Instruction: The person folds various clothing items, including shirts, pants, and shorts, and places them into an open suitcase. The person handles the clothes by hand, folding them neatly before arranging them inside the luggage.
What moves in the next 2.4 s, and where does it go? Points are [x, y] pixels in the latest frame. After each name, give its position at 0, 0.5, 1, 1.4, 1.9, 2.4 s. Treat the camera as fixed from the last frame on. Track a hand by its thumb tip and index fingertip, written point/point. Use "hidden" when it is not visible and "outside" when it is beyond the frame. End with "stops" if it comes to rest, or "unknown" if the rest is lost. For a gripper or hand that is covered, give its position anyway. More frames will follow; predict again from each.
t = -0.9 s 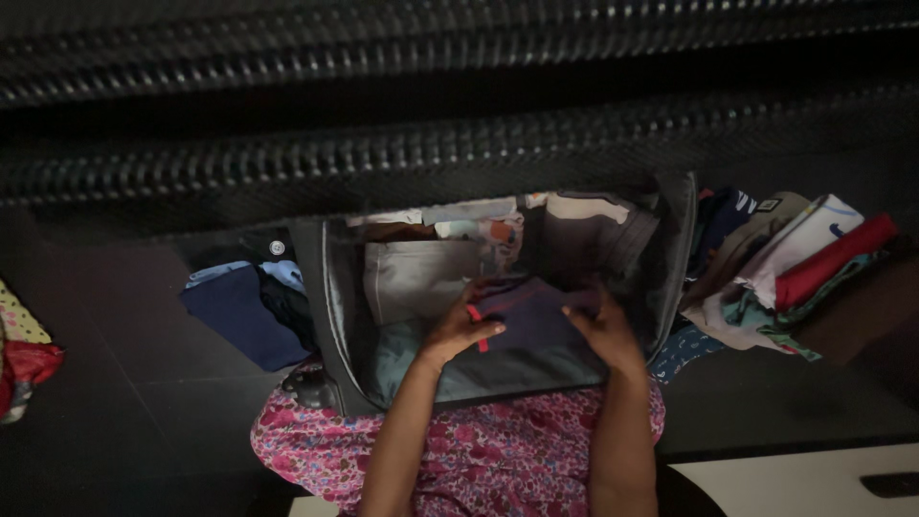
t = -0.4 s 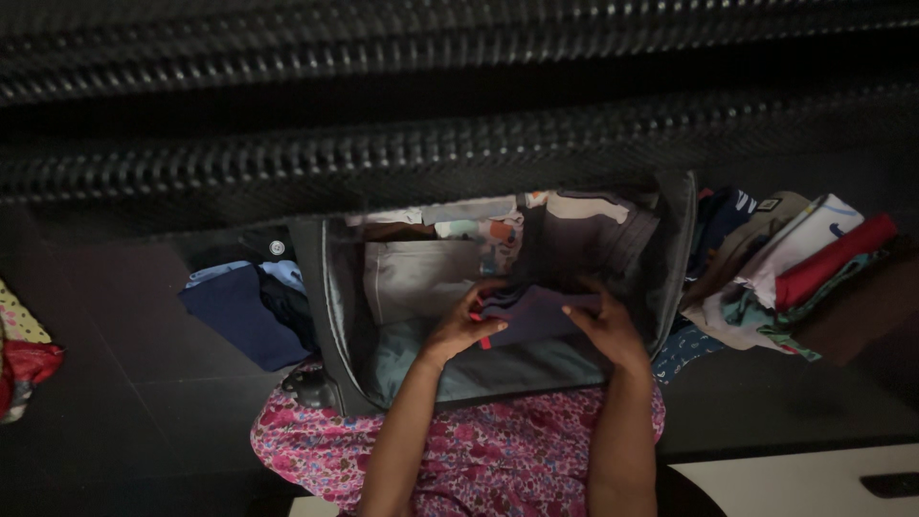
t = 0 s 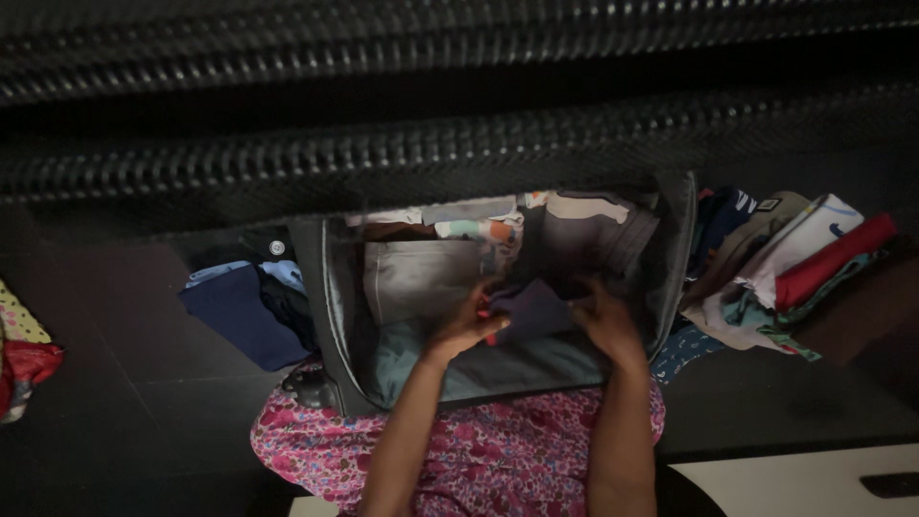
folded dark navy garment with red trim: [536, 312] [545, 300] stops
left hand: [507, 325]/[500, 281] [516, 305]/[507, 272] [512, 300]/[508, 273] [511, 296]/[506, 273] [401, 286]/[397, 260] [416, 283]/[404, 259]
right hand: [576, 308]/[585, 279] [574, 296]/[586, 264] [581, 308]/[595, 284] [541, 299]/[550, 282] [574, 303]/[568, 288] [558, 293]/[558, 280]

